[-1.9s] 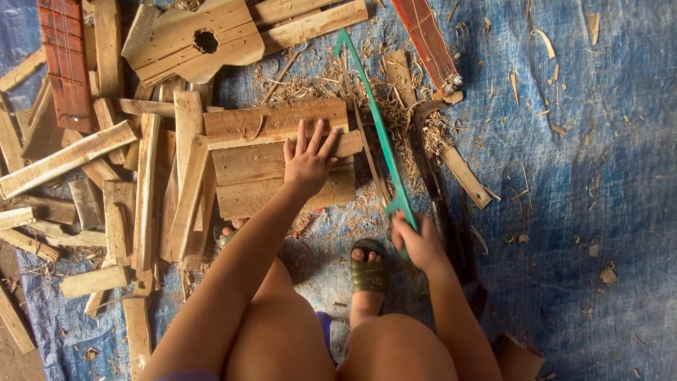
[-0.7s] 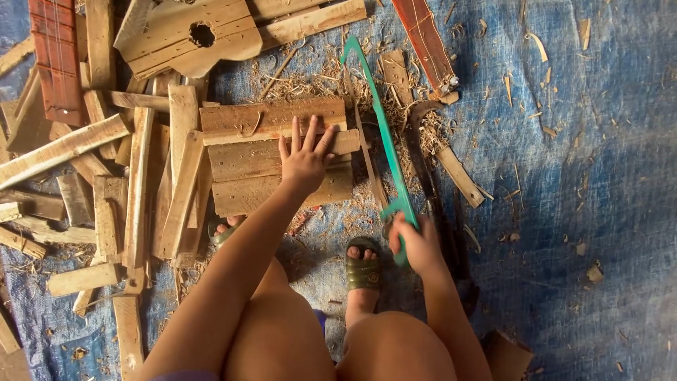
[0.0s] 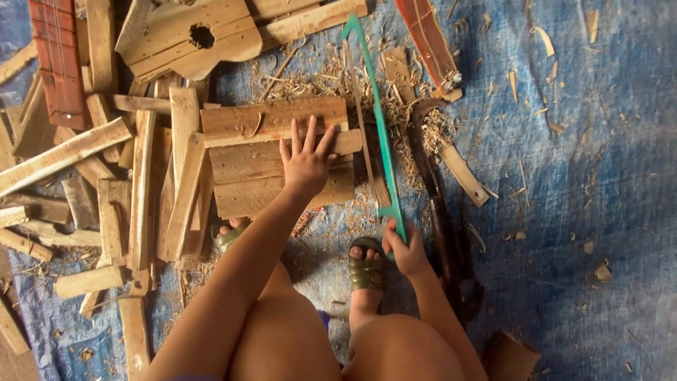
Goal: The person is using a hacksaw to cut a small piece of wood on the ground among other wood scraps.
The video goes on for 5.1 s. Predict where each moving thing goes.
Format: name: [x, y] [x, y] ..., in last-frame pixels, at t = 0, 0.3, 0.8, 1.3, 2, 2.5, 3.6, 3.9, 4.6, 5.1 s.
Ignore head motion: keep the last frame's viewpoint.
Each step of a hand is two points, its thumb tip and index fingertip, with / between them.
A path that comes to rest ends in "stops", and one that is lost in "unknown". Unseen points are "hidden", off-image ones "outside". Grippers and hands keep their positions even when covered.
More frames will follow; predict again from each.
green hacksaw: [382, 138] [391, 162] [382, 159] [373, 164] [377, 139] [369, 154] [378, 166] [370, 167] [363, 115] [363, 135]
left hand: [334, 155]/[332, 126] [335, 152]/[334, 125] [333, 158]/[330, 127] [338, 145]/[331, 102] [336, 159]/[334, 124] stops
right hand: [389, 229]/[389, 242] [392, 261]/[392, 273] [387, 264]/[388, 271] [382, 267]/[385, 271] [383, 192]/[383, 227] [378, 245]/[378, 267] [390, 256]/[393, 276] [377, 264]/[379, 282] [366, 182]/[371, 204] [366, 227]/[369, 239]

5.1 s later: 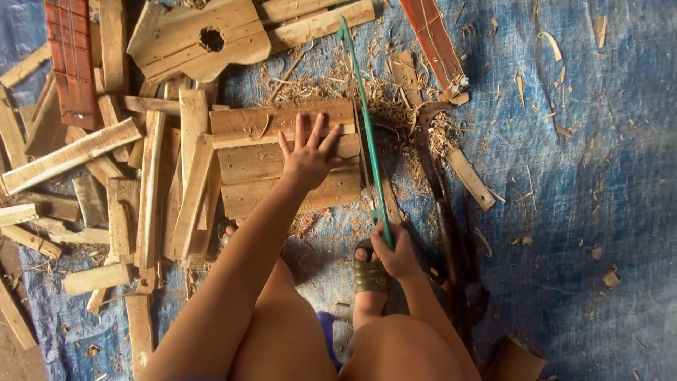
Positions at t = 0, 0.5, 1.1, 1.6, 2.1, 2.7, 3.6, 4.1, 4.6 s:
green hacksaw: [369, 140] [388, 173] [365, 117] [377, 158] [394, 174] [395, 169] [382, 159] [369, 112] [371, 135]
right hand: [371, 232]/[374, 246] [398, 263]/[398, 271] [368, 202]/[371, 214] [384, 248]/[381, 274] [402, 254]/[407, 280] [404, 238]/[407, 269] [387, 245]/[386, 263] [367, 203]/[373, 218] [369, 231]/[374, 238]

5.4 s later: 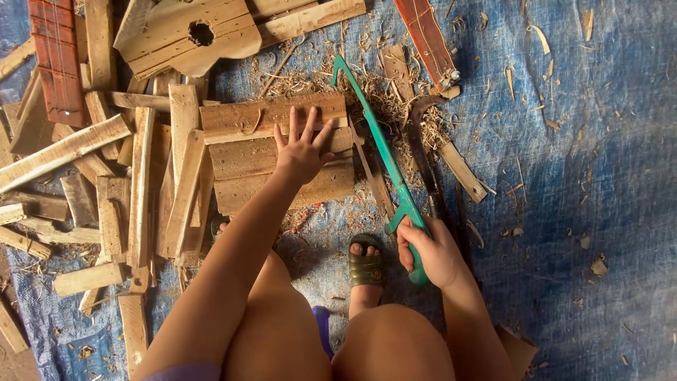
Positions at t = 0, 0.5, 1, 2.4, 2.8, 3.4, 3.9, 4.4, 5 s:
green hacksaw: [387, 162] [366, 136] [362, 111] [394, 162] [394, 159] [372, 150] [361, 114] [370, 114] [375, 117]
left hand: [334, 154]/[331, 121] [332, 155]/[328, 123] [334, 153]/[328, 120] [334, 154]/[331, 121] [334, 154]/[329, 121] [334, 154]/[330, 122] [331, 155]/[327, 121] [333, 162]/[330, 124] [329, 162]/[333, 137]
right hand: [401, 226]/[403, 252] [375, 223]/[375, 242] [363, 197]/[364, 213] [406, 230]/[404, 246] [409, 224]/[407, 242] [382, 238]/[388, 260] [371, 199]/[372, 216] [374, 196]/[370, 209] [373, 206]/[371, 218]

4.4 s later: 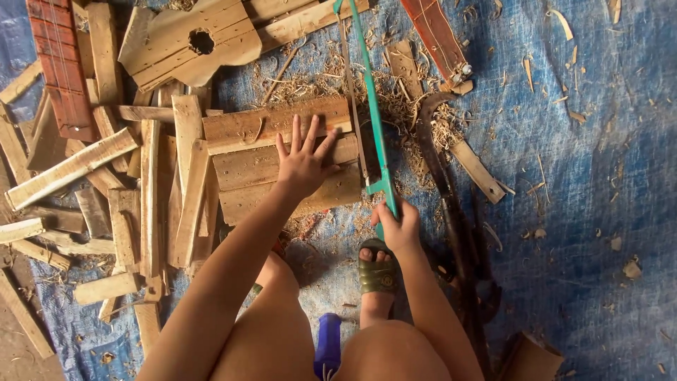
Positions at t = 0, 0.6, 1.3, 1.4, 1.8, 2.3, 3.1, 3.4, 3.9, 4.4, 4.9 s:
green hacksaw: [376, 119] [382, 121] [402, 116] [404, 115] [421, 115] [440, 116] [419, 135] [398, 143] [380, 157] [370, 146] [370, 146]
narrow wooden strip: [287, 158] [292, 161] [299, 156] [298, 157] [295, 153] [294, 160] [292, 164] [284, 144] [285, 135] stops
long-handled billhook knife: [450, 195] [450, 195] [450, 195] [450, 195] [450, 195] [450, 195] [450, 195] [450, 195] [450, 195] [449, 193] [406, 184]
left hand: [340, 168]/[335, 129] [336, 168]/[339, 143] [347, 158]/[346, 144] [344, 156]/[341, 145] [333, 144]/[328, 141] [333, 151]/[324, 150] [325, 177]/[321, 153] [312, 151]/[303, 141] [313, 141]/[308, 134] [315, 142]/[313, 135] [319, 139]/[318, 132]
right hand: [381, 205]/[377, 218] [381, 215]/[379, 227] [387, 212]/[384, 221] [389, 212]/[385, 220] [402, 214]/[397, 225] [411, 219]/[405, 230] [417, 243]/[411, 256] [402, 223]/[411, 240] [418, 221]/[429, 223] [442, 216]/[462, 214] [409, 204]/[392, 205]

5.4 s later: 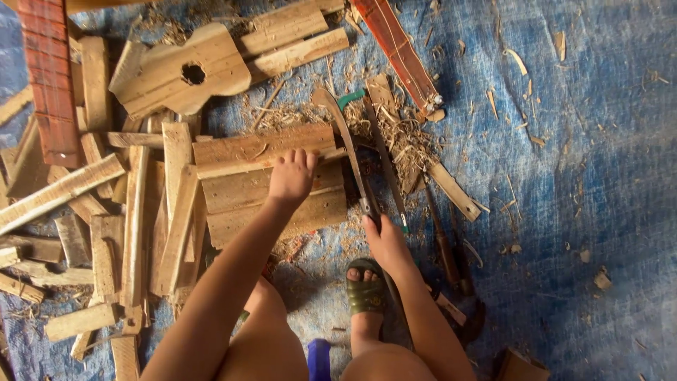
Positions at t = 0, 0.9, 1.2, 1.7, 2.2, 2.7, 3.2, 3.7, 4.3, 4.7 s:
narrow wooden strip: [272, 164] [270, 167] [266, 168] [248, 157] stops
long-handled billhook knife: [366, 203] [357, 197] [351, 196] [301, 184] [297, 184] stops
left hand: [308, 168]/[308, 162] [304, 168]/[303, 160] [301, 168]/[300, 159] [260, 158]/[258, 152] stops
right hand: [366, 219]/[370, 230] [359, 210]/[359, 211] [357, 208]/[354, 210] [313, 190]/[329, 203] [310, 186]/[328, 198] [319, 185]/[321, 204] [313, 189]/[330, 201] [315, 185]/[320, 203] [315, 191]/[327, 206] [317, 186]/[319, 205]

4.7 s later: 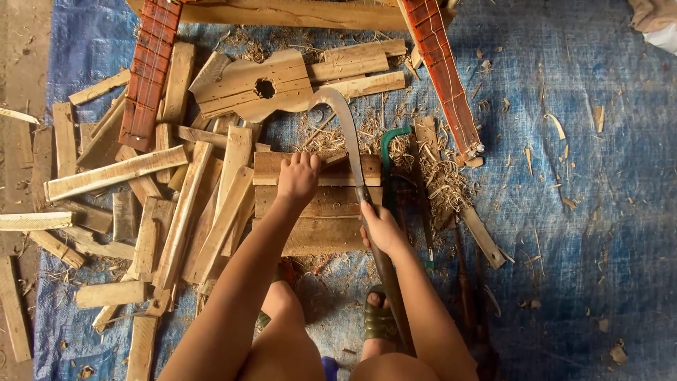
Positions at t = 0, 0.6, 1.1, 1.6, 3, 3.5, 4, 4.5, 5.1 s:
long-handled billhook knife: [363, 193] [365, 189] [365, 182] [362, 185] [362, 195] [398, 173] [362, 195] [392, 169] [361, 191]
right hand: [363, 202]/[360, 221] [362, 197]/[366, 216] [366, 191]/[362, 208] [363, 195]/[364, 214] [369, 198]/[357, 222] [397, 180]/[385, 188] [366, 200]/[357, 224] [389, 179]/[385, 191] [366, 193]/[357, 220]

